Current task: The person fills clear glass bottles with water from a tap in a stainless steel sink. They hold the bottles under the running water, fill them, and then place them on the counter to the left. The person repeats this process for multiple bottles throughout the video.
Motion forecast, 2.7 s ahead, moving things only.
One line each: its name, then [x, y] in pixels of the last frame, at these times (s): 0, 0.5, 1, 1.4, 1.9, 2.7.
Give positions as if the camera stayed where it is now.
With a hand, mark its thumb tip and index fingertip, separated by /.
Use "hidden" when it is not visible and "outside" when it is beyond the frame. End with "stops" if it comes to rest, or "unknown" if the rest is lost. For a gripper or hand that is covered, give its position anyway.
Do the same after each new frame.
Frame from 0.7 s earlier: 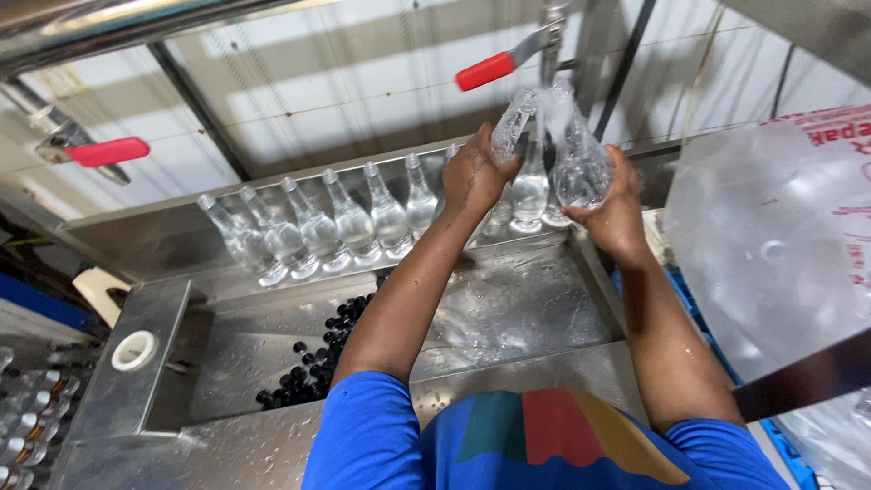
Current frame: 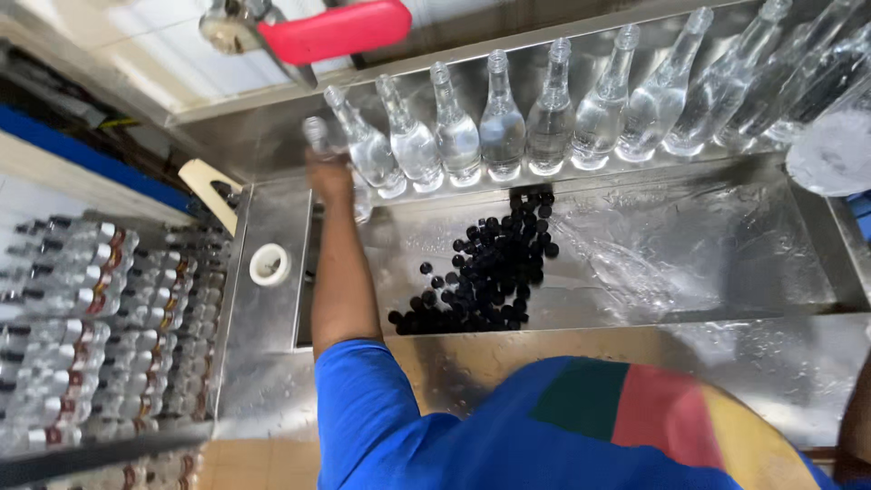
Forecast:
clear glass bottle: [610, 265] [610, 265] [610, 265] [637, 254] outside [864, 165]
left hand: [336, 143]/[323, 139] [326, 122]/[295, 128] [601, 232]/[569, 240] [647, 228]/[622, 225] [815, 168]/[764, 90] [801, 123]/[777, 75]

